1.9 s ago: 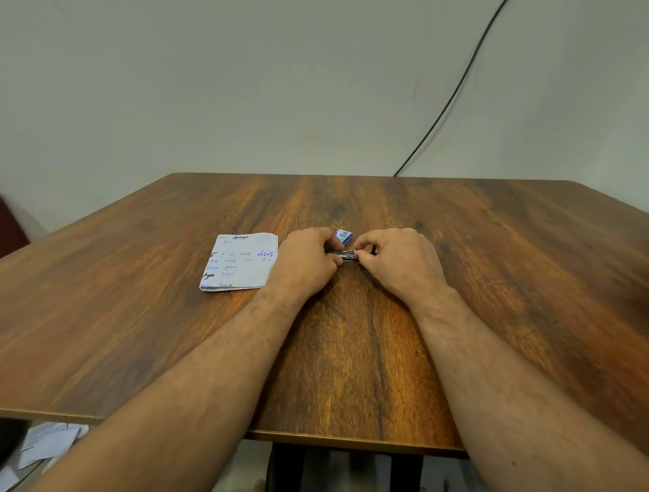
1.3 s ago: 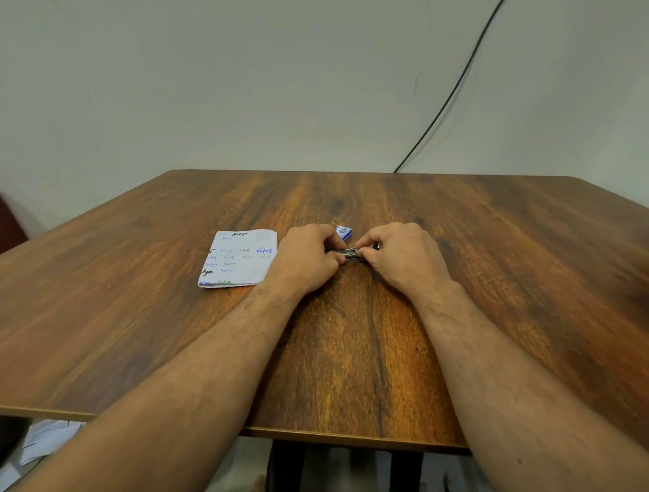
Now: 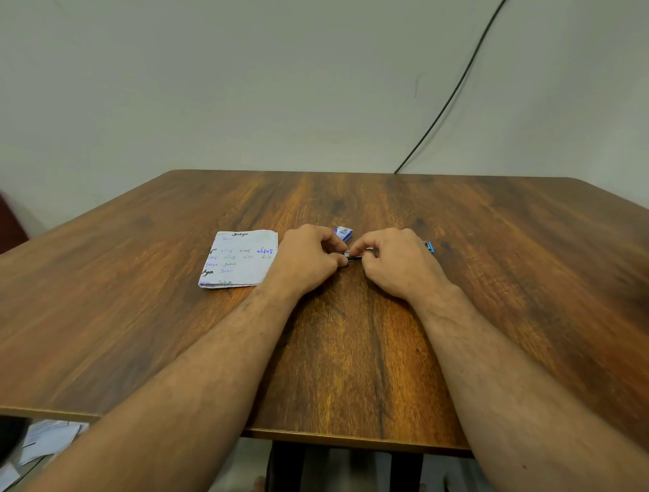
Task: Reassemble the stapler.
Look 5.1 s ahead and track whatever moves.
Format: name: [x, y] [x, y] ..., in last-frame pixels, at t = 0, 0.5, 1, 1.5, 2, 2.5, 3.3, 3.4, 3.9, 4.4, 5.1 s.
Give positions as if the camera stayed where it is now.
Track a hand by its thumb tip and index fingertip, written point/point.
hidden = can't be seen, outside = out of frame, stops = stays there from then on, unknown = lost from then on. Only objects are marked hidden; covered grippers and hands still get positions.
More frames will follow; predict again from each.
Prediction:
blue and metal stapler: [359, 256] [358, 255] [359, 253] [360, 254] [353, 257] [352, 257] [360, 254] [365, 253] [365, 233] [369, 225] [352, 230]
left hand: [345, 259]/[347, 252] [335, 259]/[343, 241] [339, 260]/[344, 241] [339, 261]/[348, 248] [339, 260]/[349, 249] [336, 264]/[347, 244] [334, 261]/[346, 245] [330, 257]/[346, 244] [319, 238]/[339, 230] [318, 234]/[338, 228] [333, 232]/[342, 221]
right hand: [369, 250]/[350, 251] [368, 249]/[348, 251] [366, 257]/[342, 254] [375, 245]/[366, 237] [355, 250]/[348, 246] [356, 249]/[352, 247] [369, 249]/[355, 239] [380, 250]/[363, 234] [382, 228]/[368, 222] [383, 216]/[375, 202] [359, 236]/[353, 200]

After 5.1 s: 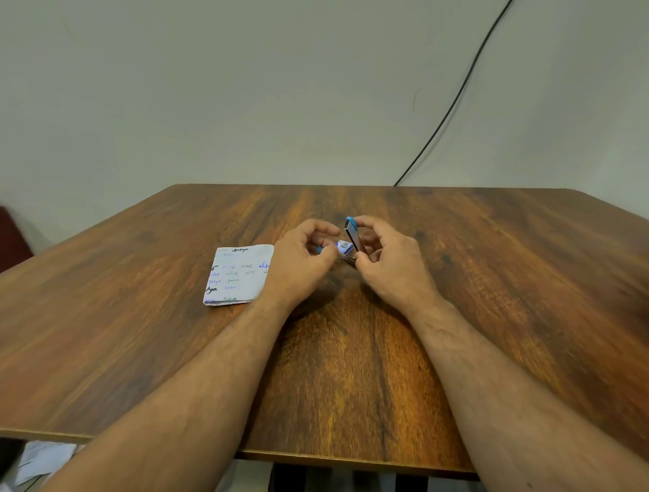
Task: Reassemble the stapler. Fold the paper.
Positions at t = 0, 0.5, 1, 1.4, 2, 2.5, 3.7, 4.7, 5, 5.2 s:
blue and metal stapler: [352, 244] [354, 244] [360, 246] [350, 253] [345, 254] [351, 254] [342, 268] [374, 288] stops
white paper with handwriting: [241, 274] [241, 274] [241, 274] [241, 274] [241, 274] [241, 274] [285, 258] [343, 236] stops
left hand: [333, 247]/[341, 236] [339, 251]/[329, 222] [329, 222]/[327, 222] [308, 215]/[318, 229] [308, 216]/[315, 231] [306, 232]/[307, 227] [276, 255]/[253, 220] [324, 224]/[329, 222] [336, 234]/[333, 228] [332, 235]/[331, 227]
right hand: [359, 251]/[353, 215] [347, 254]/[349, 231] [342, 256]/[355, 245] [324, 262]/[350, 255] [324, 265]/[346, 258] [344, 266]/[352, 238] [349, 267]/[340, 255] [366, 224]/[367, 225] [359, 231]/[361, 222] [353, 239]/[354, 223]

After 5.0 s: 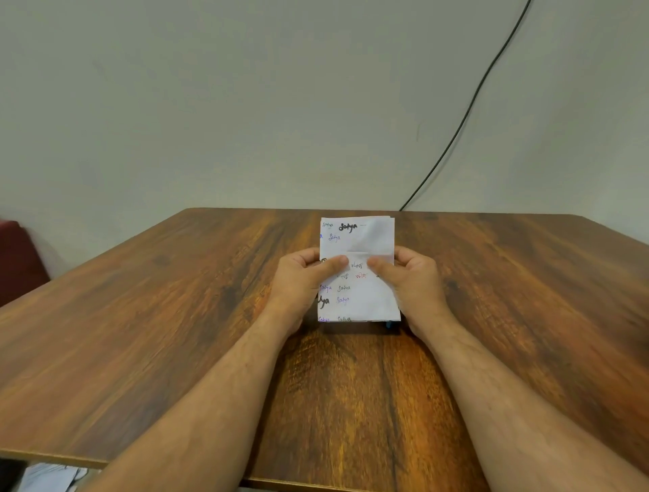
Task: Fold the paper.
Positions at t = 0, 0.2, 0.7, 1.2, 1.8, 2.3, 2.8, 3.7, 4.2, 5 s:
white paper with handwriting: [358, 269] [355, 268] [359, 264] [362, 262] [361, 277] [356, 282] [353, 280] [356, 294] [353, 293] [353, 284]
left hand: [345, 262]/[342, 256] [342, 263]/[341, 255] [346, 268]/[344, 253] [333, 262]/[344, 258] [331, 264]/[349, 260] [339, 259]/[339, 248] [333, 258]/[338, 253] [343, 266]/[344, 269] [353, 275]/[349, 269] [345, 260]/[346, 258]
right hand: [367, 259]/[369, 250] [361, 266]/[363, 250] [358, 272]/[357, 255] [369, 258]/[364, 247] [396, 260]/[363, 264] [370, 260]/[361, 255] [364, 264]/[359, 255] [365, 259]/[360, 268] [351, 272]/[356, 269] [377, 251]/[367, 256]

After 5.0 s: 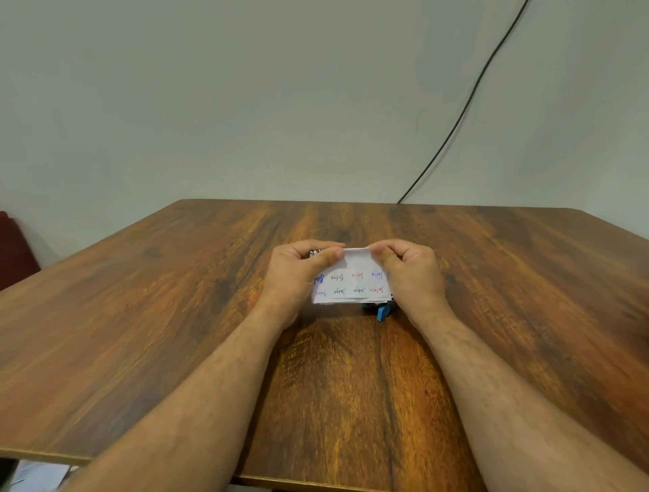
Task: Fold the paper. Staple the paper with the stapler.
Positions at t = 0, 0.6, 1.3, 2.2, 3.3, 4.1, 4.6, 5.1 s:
blue and metal stapler: [382, 309] [382, 309] [382, 309] [382, 309] [374, 298] [368, 270] [367, 284] [364, 279]
white paper with handwriting: [351, 276] [352, 274] [352, 246] [345, 239] [326, 240] [335, 227] [344, 226] [347, 234]
left hand: [342, 251]/[343, 249] [342, 259]/[342, 251] [344, 262]/[339, 239] [332, 258]/[307, 234] [312, 249]/[315, 239] [325, 250]/[328, 231] [336, 254]/[337, 232] [340, 261]/[340, 240]
right hand: [375, 243]/[365, 248] [371, 243]/[365, 242] [369, 251]/[367, 242] [391, 246]/[382, 235] [392, 301]/[358, 279] [353, 275]/[354, 257] [365, 258]/[368, 245] [362, 243]/[369, 243]

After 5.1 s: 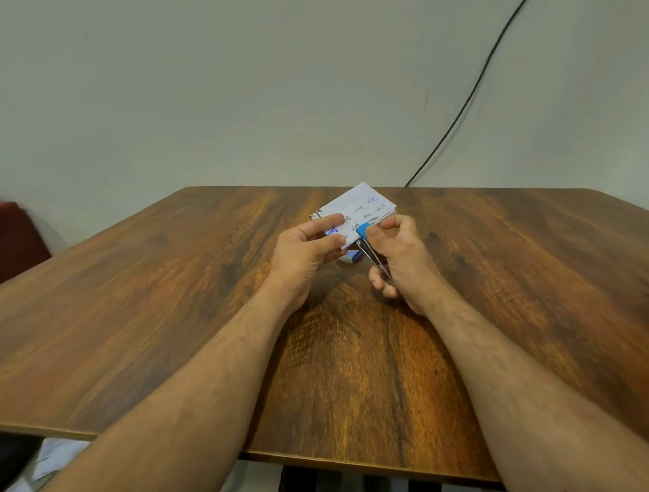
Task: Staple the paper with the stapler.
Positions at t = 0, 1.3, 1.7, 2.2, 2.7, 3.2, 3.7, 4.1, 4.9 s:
blue and metal stapler: [373, 254] [371, 254] [371, 254] [371, 255] [368, 259] [372, 255] [371, 259] [370, 257] [384, 246]
white paper with handwriting: [354, 215] [365, 215] [366, 216] [367, 215] [364, 217] [349, 227] [349, 229] [353, 227] [343, 231]
left hand: [347, 243]/[347, 221] [355, 257]/[353, 222] [356, 257]/[355, 223] [348, 248]/[355, 224] [350, 256]/[360, 222] [330, 258]/[359, 231] [327, 261]/[354, 234] [333, 258]/[358, 230] [325, 259]/[350, 226]
right hand: [370, 224]/[377, 224] [359, 224]/[355, 244] [360, 226]/[352, 243] [362, 230]/[355, 244] [357, 235]/[352, 253] [359, 228]/[355, 244] [353, 234]/[350, 249] [356, 231]/[353, 249] [374, 218]/[369, 238]

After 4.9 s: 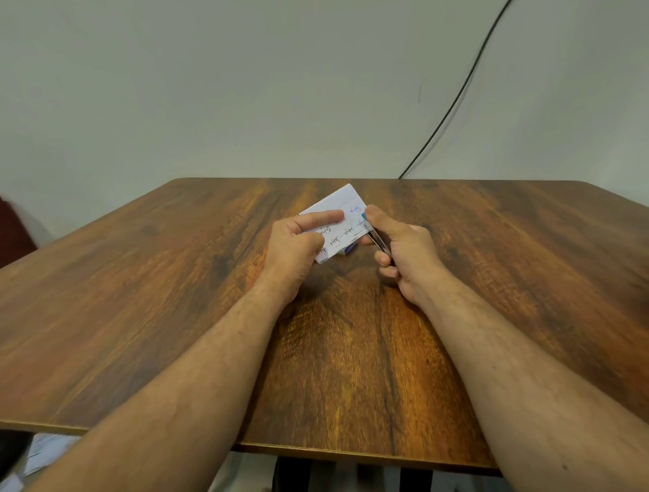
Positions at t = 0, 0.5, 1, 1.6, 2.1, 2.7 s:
blue and metal stapler: [377, 237] [373, 242] [375, 241] [370, 247] [359, 246] [366, 265]
white paper with handwriting: [336, 222] [334, 224] [339, 226] [306, 251] [306, 252] [305, 277]
left hand: [317, 250]/[342, 217] [316, 253]/[343, 222] [321, 253]/[349, 225] [290, 244]/[283, 222] [312, 257]/[296, 244] [326, 191]/[310, 165]
right hand: [367, 209]/[362, 230] [359, 213]/[355, 233] [362, 217]/[360, 234] [357, 235]/[355, 236] [355, 257]/[361, 240] [349, 198]/[370, 173]

